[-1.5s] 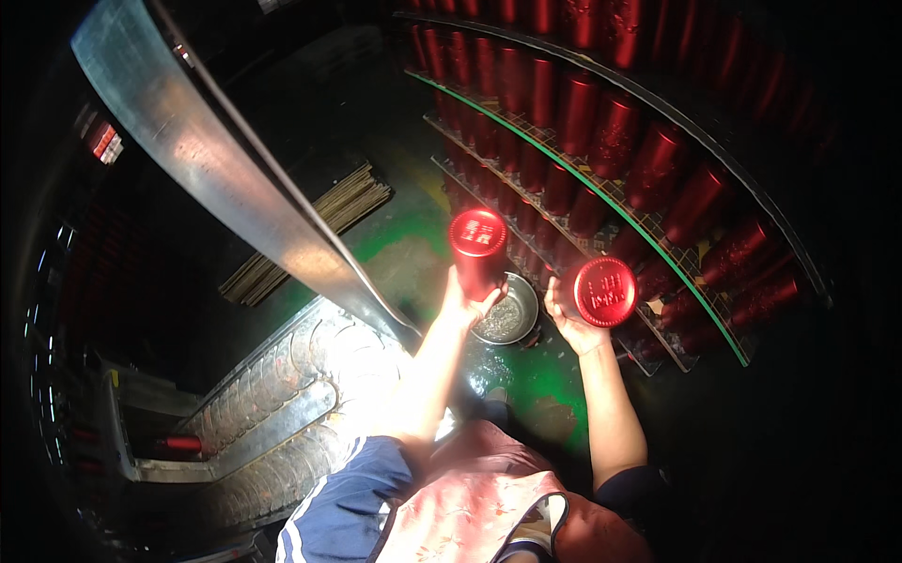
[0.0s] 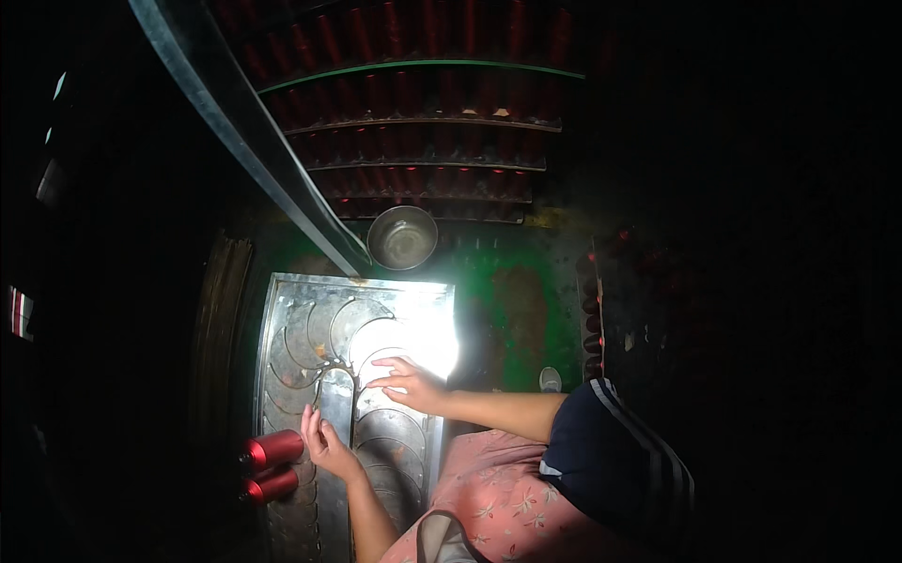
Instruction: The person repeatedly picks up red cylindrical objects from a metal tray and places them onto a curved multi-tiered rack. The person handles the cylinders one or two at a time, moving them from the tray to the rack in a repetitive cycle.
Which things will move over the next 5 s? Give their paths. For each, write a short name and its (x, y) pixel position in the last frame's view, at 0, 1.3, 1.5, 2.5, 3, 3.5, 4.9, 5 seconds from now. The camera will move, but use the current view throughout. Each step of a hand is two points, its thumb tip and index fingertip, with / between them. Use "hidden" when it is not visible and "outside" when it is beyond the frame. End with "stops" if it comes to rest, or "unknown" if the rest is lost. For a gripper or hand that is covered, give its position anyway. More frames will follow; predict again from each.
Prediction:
red metal bottle: hidden (577, 252) (507, 237) (340, 164) (380, 351) (272, 433) hidden hidden
red metal bottle: hidden (653, 298) (619, 270) (429, 143) (545, 271) (268, 388) hidden hidden
left hand: (326, 423)/(321, 411) (563, 246)/(552, 233) (476, 225)/(464, 222) (339, 174)/(367, 162) (334, 364)/(323, 359) (268, 428)/(247, 424) (647, 272)/(656, 255) (648, 271)/(655, 255)
right hand: (391, 393)/(376, 383) (667, 300)/(674, 292) (641, 264)/(639, 258) (437, 140)/(412, 144) (563, 235)/(547, 237) (280, 399)/(256, 391) (658, 263)/(667, 252) (657, 263)/(666, 253)

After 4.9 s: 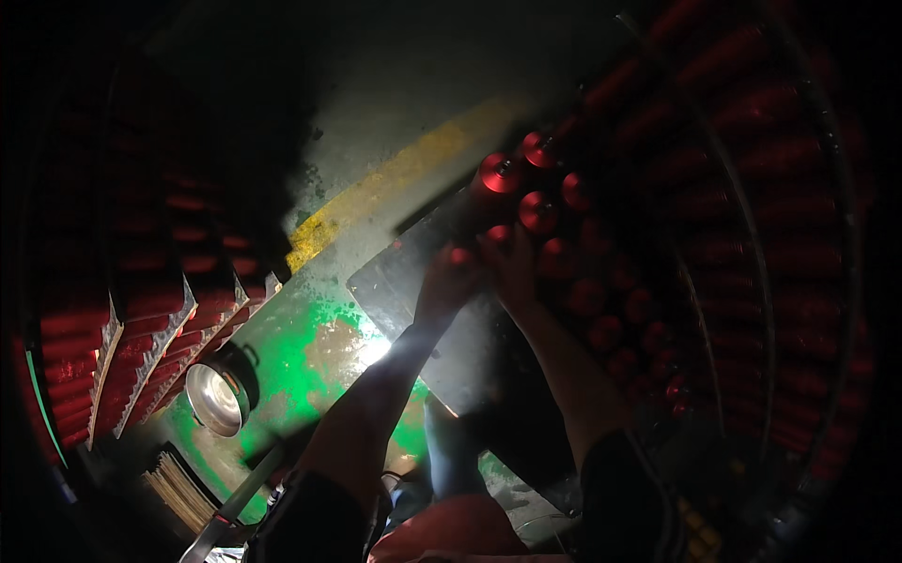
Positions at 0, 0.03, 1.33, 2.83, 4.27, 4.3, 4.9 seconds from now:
red metal bottle: (455, 265) (454, 265) (123, 461) outside hidden hidden hidden
red metal bottle: (498, 242) (496, 243) (110, 432) outside hidden hidden hidden
left hand: (470, 289)/(472, 253) (471, 290)/(468, 255) (134, 472)/(132, 449) outside (534, 451)/(551, 432) (555, 432)/(574, 410) (586, 409)/(590, 395)
right hand: (483, 260)/(492, 228) (482, 259)/(492, 227) (116, 420)/(116, 443) outside (604, 435)/(621, 413) (606, 425)/(624, 402) (621, 409)/(630, 398)

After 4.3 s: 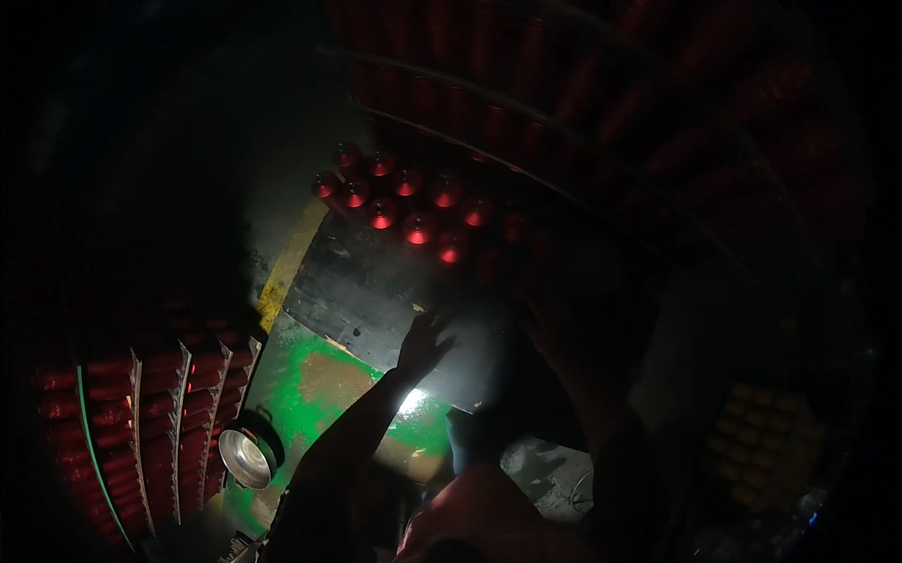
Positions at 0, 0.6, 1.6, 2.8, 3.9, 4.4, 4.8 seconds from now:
red metal bottle: hidden (467, 298) (155, 522) (160, 515) outside outside outside
red metal bottle: hidden (514, 296) (163, 467) (144, 471) (236, 473) outside outside
left hand: (453, 339)/(454, 311) (482, 311)/(477, 295) (164, 547)/(158, 528) (175, 524)/(159, 503) unknown
right hand: (527, 323)/(531, 293) (528, 299)/(530, 284) (152, 445)/(158, 452) (147, 472)/(151, 493) (219, 466)/(214, 475) outside outside

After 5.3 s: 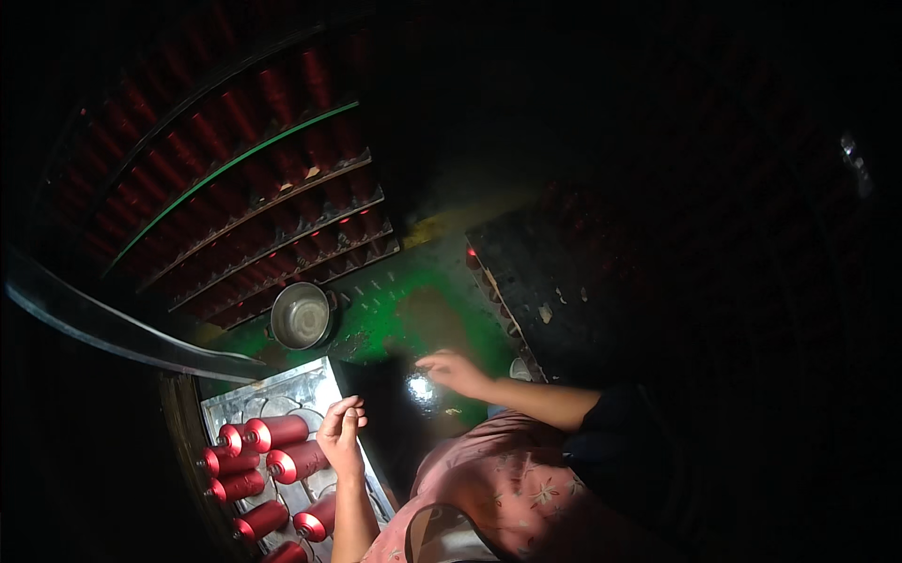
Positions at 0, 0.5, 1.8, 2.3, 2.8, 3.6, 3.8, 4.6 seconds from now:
red metal bottle: hidden hidden (474, 248) (237, 266) (194, 290) (212, 276) (269, 286) (253, 529)
red metal bottle: hidden hidden (571, 283) (325, 237) (219, 241) (313, 239) (407, 250) (272, 423)
left hand: (351, 408)/(355, 399) (580, 289)/(587, 277) (462, 258)/(445, 231) (229, 288)/(236, 278) (200, 300)/(215, 279) (211, 289)/(228, 267) (261, 307)/(276, 293) (250, 529)/(233, 531)
right hand: (430, 374)/(419, 363) (643, 337)/(650, 332) (588, 285)/(590, 268) (336, 263)/(347, 226) (234, 228)/(214, 253) (311, 226)/(294, 242) (407, 246)/(389, 261) (244, 382)/(239, 375)

